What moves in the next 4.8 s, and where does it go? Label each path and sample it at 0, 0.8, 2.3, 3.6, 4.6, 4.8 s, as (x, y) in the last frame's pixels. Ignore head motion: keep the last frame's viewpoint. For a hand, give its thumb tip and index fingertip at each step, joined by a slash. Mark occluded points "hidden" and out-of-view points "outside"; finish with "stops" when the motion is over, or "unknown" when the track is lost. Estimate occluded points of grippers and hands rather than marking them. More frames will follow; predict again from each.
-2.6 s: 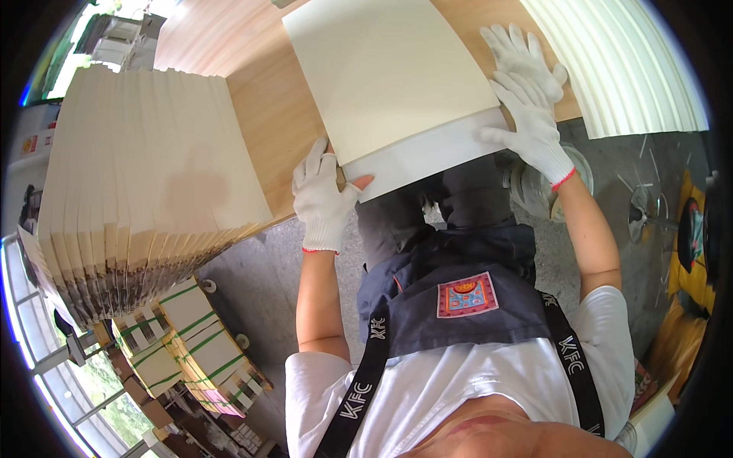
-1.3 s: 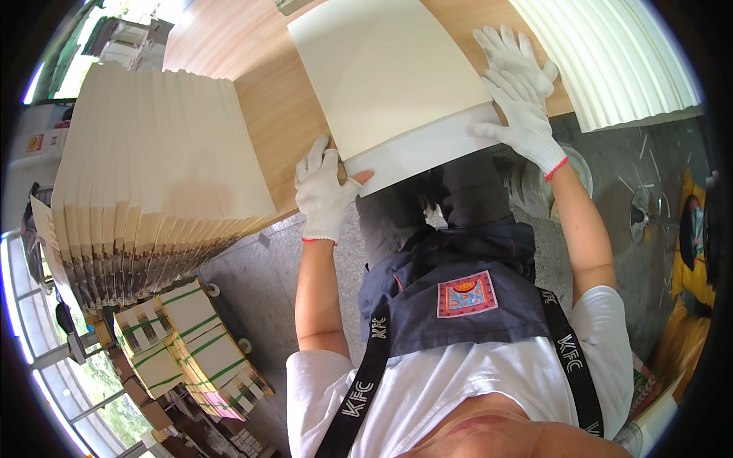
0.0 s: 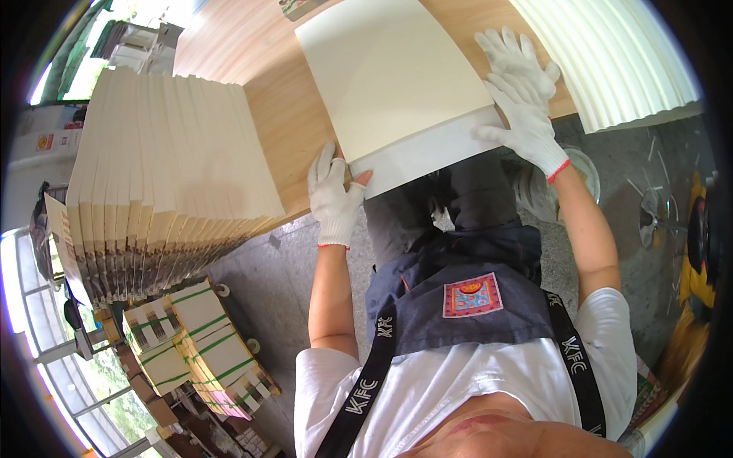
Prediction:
cream paper block: (389, 76) (402, 58) (391, 53) (394, 60) (384, 60) (389, 54)
printed paper strip: (300, 5) (300, 5) (410, 122) (426, 121) (420, 119) (424, 114)
white work glove with red cuff: (520, 62) (520, 62) (520, 62) (356, 189) (504, 52) (526, 66)
left hand: (365, 175)/(342, 156) (393, 180)/(383, 129) (373, 138)/(374, 99) (428, 130)/(424, 94) (398, 113)/(430, 103) (418, 142)/(440, 111)
right hand: (479, 129)/(490, 79) (475, 128)/(484, 81) (449, 100)/(458, 93) (346, 179)/(331, 155) (499, 82)/(485, 62) (473, 109)/(457, 90)

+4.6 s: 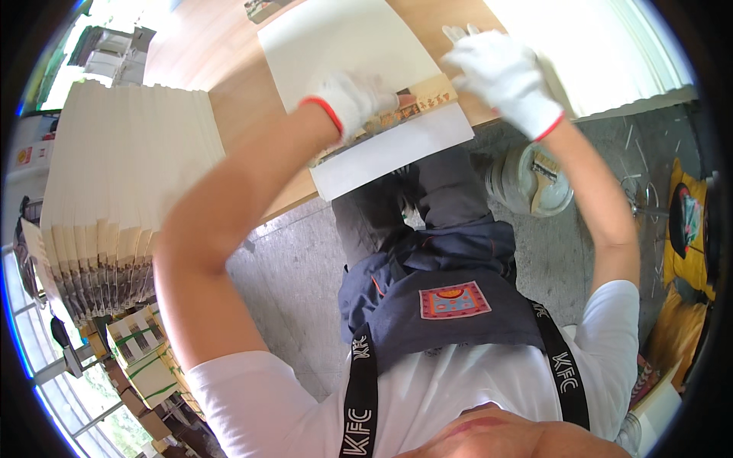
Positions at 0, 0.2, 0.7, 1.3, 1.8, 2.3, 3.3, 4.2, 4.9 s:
cream paper block: (346, 57) (350, 51) (355, 50) (321, 44) (23, 187) (41, 204) (45, 223) stops
printed paper strip: (387, 116) (392, 111) (375, 112) (342, 84) (128, 120) (77, 151) hidden hidden hidden
white work glove with red cuff: (475, 46) (502, 61) stops
left hand: (363, 110)/(397, 100) (384, 140)/(406, 107) (318, 146)/(324, 140) (264, 106)/(269, 101) (47, 318)/(36, 285) (60, 281)/(68, 267) unknown
right hand: (468, 77)/(454, 56) (442, 104)/(425, 85) (458, 82)/(445, 72) (396, 34)/(382, 39) (113, 3)/outside (50, 134)/(73, 125) (314, 121)/(336, 129) (481, 117)/(465, 130) (507, 135)/(489, 146)

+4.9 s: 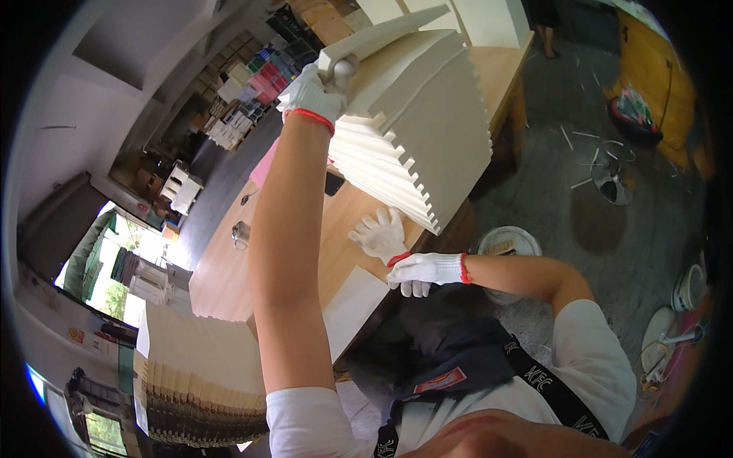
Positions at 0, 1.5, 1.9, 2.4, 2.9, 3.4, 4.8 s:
cream paper block: (364, 44) (339, 282) stops
left hand: (316, 63)/(326, 58) (307, 322)/(302, 320) (334, 350)/(312, 341) stops
right hand: (390, 275)/(395, 287) (350, 256)/(363, 245) (381, 280)/(372, 252) stops

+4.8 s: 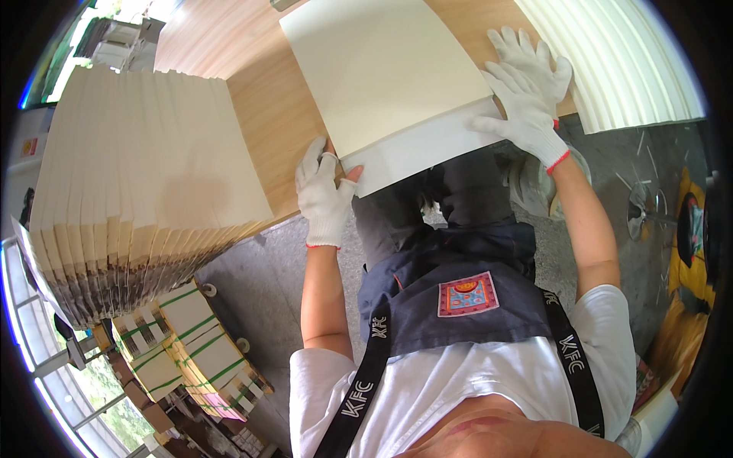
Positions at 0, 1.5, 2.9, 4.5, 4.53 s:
cream paper block: (384, 69) (382, 66) (373, 48) (383, 39) (383, 40)
printed paper strip: outside outside (403, 117) stops
white work glove with red cuff: (533, 64) (533, 64) (533, 64) (466, 130) (477, 123)
left hand: (356, 170)/(331, 146) (360, 176)/(334, 146) (360, 136)/(349, 114) (369, 108)/(418, 93) (371, 111)/(421, 95)
right hand: (476, 120)/(489, 70) (474, 121)/(488, 71) (448, 94)/(457, 88) (440, 130)/(445, 115) (446, 127)/(451, 111)

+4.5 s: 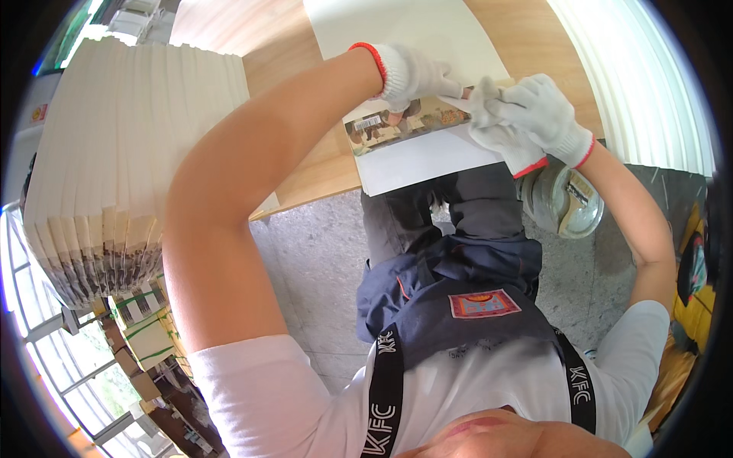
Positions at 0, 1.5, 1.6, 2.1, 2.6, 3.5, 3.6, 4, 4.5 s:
cream paper block: (412, 32) (415, 44) (416, 44) (401, 23) outside (34, 214) (28, 211) (31, 203) (27, 262)
printed paper strip: (421, 117) (427, 109) (427, 109) (415, 76) (384, 49) (84, 119) (83, 106) (83, 116) hidden
white work glove with red cuff: (504, 137) (578, 103) stops
left hand: (391, 107)/(447, 95) (370, 162)/(376, 140) (357, 151)/(363, 142) (335, 97)/(345, 90) (223, 103)/(217, 79) (60, 271)/(69, 254) (57, 268)/(67, 250) (56, 261)/(57, 255) unknown
right hand: (470, 136)/(478, 119) (519, 98)/(499, 76) (522, 98)/(501, 77) (481, 15)/(480, 32) outside (53, 104)/(84, 80) (46, 98)/(80, 77) (60, 84)/(68, 69) (354, 67)/(364, 76)

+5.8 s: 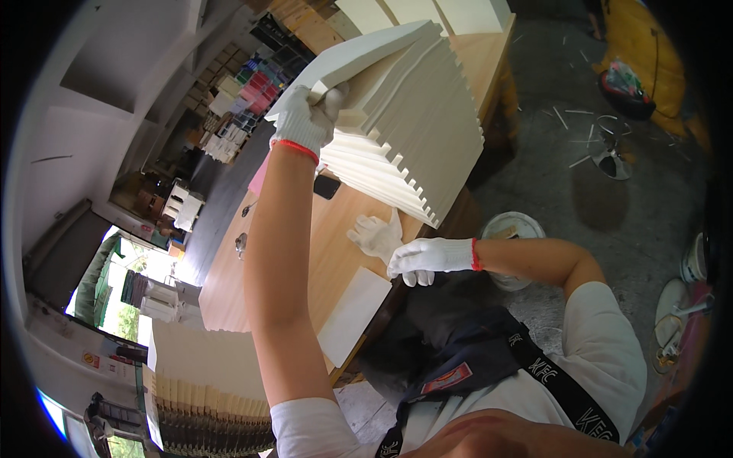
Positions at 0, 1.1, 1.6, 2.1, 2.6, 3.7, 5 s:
cream paper block: (349, 63) (337, 286) stops
left hand: (306, 80)/(323, 82) (309, 329)/(312, 321) (340, 351)/(319, 346) (344, 351)/(322, 349) (336, 347)/(318, 345) (347, 355)/(325, 351) (347, 353)/(324, 350)
right hand: (397, 266)/(396, 277) (339, 259)/(355, 253) (373, 265)/(369, 238) (387, 287)/(377, 257) (386, 291)/(376, 256) stops

